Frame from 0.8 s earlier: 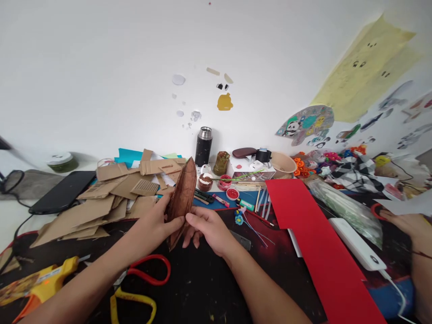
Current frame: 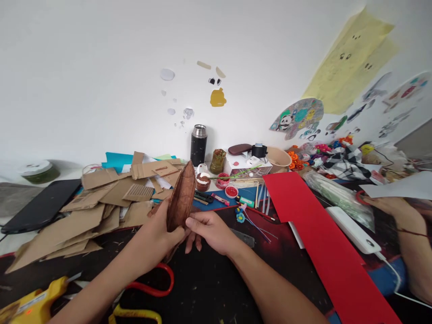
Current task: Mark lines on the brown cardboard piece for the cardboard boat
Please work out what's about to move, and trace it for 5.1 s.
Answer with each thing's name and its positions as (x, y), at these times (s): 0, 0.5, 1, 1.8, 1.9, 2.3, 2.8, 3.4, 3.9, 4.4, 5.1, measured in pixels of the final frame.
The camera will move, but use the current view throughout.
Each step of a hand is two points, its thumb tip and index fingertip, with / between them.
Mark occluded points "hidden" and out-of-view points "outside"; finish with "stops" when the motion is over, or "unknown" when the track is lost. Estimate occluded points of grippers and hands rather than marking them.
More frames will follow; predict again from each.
cardboard boat hull: (181, 205) (178, 201) (190, 210) (184, 212) (185, 212) (186, 213) (186, 218) (183, 217) (184, 213) (184, 217) (184, 218)
left hand: (184, 224)/(187, 202) (181, 219)/(182, 193) (194, 226)/(195, 197) (188, 226)/(190, 208) (188, 226)/(191, 210) (189, 227)/(192, 209) (196, 226)/(197, 209) (191, 223)/(193, 214) (190, 219)/(191, 204) (189, 226)/(192, 212) (189, 225)/(193, 207)
right hand: (184, 220)/(185, 235) (189, 214)/(185, 227) (200, 201)/(199, 216) (189, 210)/(184, 215) (191, 210)/(186, 215) (191, 212)/(190, 218) (198, 204)/(196, 217) (194, 207)/(191, 219) (198, 203)/(198, 220) (194, 207)/(192, 217) (193, 207)/(192, 217)

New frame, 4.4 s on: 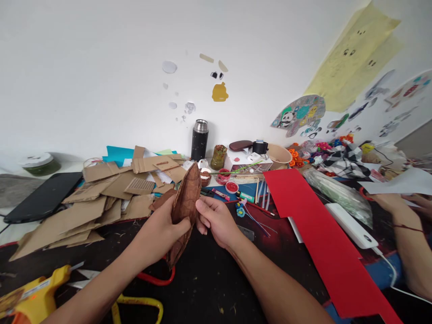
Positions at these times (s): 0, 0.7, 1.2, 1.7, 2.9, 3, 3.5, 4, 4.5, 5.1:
cardboard boat hull: (185, 210) (185, 211) (182, 213) (182, 213) (183, 218) (184, 217) (185, 204) (174, 188) (169, 190) (171, 192)
left hand: (190, 218)/(193, 205) (190, 217)/(193, 200) (188, 213)/(191, 204) (190, 211)/(193, 203) (194, 203)/(195, 200) (189, 197)/(198, 202) (175, 189)/(188, 190) (167, 185)/(171, 176) (172, 193)/(171, 174) (176, 194)/(172, 176)
right hand: (195, 199)/(193, 210) (194, 199)/(193, 210) (191, 203)/(196, 216) (192, 202)/(194, 214) (193, 201)/(200, 216) (196, 198)/(202, 215) (206, 189)/(196, 205) (203, 194)/(204, 203) stops

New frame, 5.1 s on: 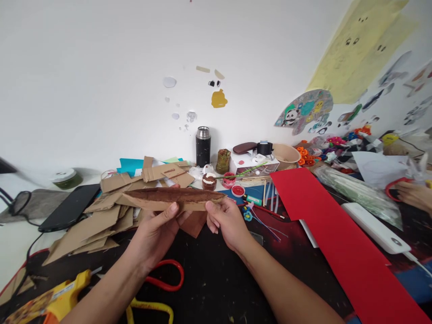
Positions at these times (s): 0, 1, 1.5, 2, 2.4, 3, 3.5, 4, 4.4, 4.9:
cardboard boat hull: (175, 199) (182, 206) (183, 210) (183, 214) (182, 216) (170, 198) (171, 202) (115, 175) (121, 176) (128, 177)
brown painted rectangular cardboard piece: (193, 223) (193, 223) (193, 223) (193, 223) (193, 223) (193, 223) (193, 223) (193, 223) (193, 223) (177, 216)
left hand: (179, 201)/(177, 183) (199, 222)/(199, 211) (205, 227)/(202, 231) (204, 231)/(206, 235) (205, 231)/(204, 235) (191, 211)/(186, 190) (192, 215)/(189, 197) (143, 173)/(139, 167) unknown
right hand: (205, 199)/(210, 208) (203, 203)/(189, 201) (200, 212)/(182, 202) (199, 212)/(179, 206) (196, 213)/(178, 208) (207, 200)/(190, 201) (200, 203)/(185, 206) (212, 192)/(208, 207) (195, 210)/(194, 210) (190, 215)/(199, 201)

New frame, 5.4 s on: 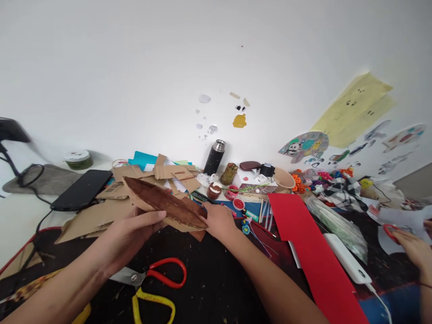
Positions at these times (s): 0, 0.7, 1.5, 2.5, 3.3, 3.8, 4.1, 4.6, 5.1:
cardboard boat hull: (164, 204) (166, 229) (169, 219) (174, 223) (189, 229) (187, 227) (184, 225) (185, 229) (185, 249)
brown painted rectangular cardboard piece: (195, 219) (209, 214) (200, 211) (223, 211) (218, 207) (216, 209) (216, 211) (217, 212) (208, 219)
left hand: (172, 208)/(169, 186) (167, 231)/(171, 212) (172, 207)/(172, 198) (173, 215)/(175, 203) (198, 226)/(189, 208) (198, 225)/(189, 207) (202, 229)/(192, 210) (185, 211)/(184, 204) (177, 233)/(173, 228)
right hand: (194, 215)/(201, 208) (220, 201)/(222, 214) (219, 224)/(218, 213) (224, 213)/(219, 216) (217, 211)/(211, 214) (206, 221)/(204, 219) (199, 228)/(199, 225) (199, 230)/(196, 228) (193, 238)/(191, 236)

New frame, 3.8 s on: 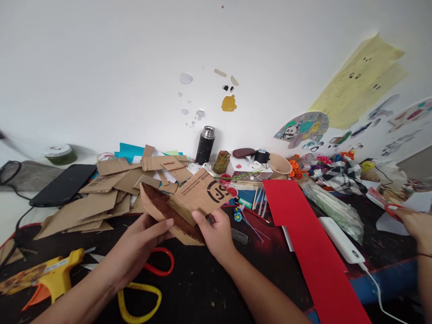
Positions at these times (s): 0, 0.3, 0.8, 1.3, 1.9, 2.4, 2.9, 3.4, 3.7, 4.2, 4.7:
cardboard boat hull: (171, 218) (168, 216) (169, 220) (170, 240) (167, 251) (162, 263) (162, 270) (163, 277) (163, 277) (165, 282) (162, 272)
brown painted rectangular cardboard piece: (199, 198) (201, 200) (202, 202) (191, 209) (185, 215) (180, 227) (174, 240) (181, 235) (181, 236) (177, 244) (177, 241)
left hand: (178, 216)/(175, 198) (181, 220)/(177, 201) (161, 202)/(168, 195) (160, 224)/(156, 220) (156, 233)/(143, 238) (150, 246)/(140, 243) (151, 252)/(140, 250) (153, 260)/(141, 257) (154, 260)/(142, 256) (152, 263)/(147, 266) (152, 255)/(143, 251)
right hand: (192, 211)/(192, 209) (186, 218)/(187, 215) (186, 220)/(184, 218) (180, 228)/(179, 226) (182, 231)/(180, 222) (196, 212)/(190, 204) (192, 230)/(178, 229) (197, 226)/(197, 216) (195, 223)/(195, 214) (196, 229)/(189, 231) (195, 225)/(191, 228)

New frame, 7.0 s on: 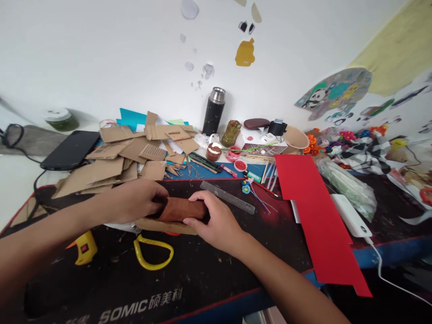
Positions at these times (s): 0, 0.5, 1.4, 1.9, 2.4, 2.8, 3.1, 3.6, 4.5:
cardboard boat hull: (167, 226) (168, 228) (167, 231) (161, 226) (159, 204) (174, 186) (176, 170) (172, 185) (182, 194)
brown painted rectangular cardboard piece: (182, 211) (181, 211) (182, 217) (185, 221) (185, 208) (195, 194) (195, 184) (167, 163) (181, 167)
left hand: (162, 210)/(159, 214) (159, 211)/(158, 216) (159, 212)/(159, 216) (162, 215)/(164, 219) (170, 164)/(174, 166) (162, 158)/(179, 159) (192, 179)/(183, 159) (164, 149)/(175, 157) (181, 155)/(189, 161)
right hand: (185, 220)/(187, 203) (186, 221)/(186, 205) (184, 224)/(188, 214) (179, 245)/(183, 212) (177, 231)/(180, 204) (187, 208)/(190, 189) (181, 199)/(192, 179) (184, 183)/(184, 169) (192, 180)/(196, 153)

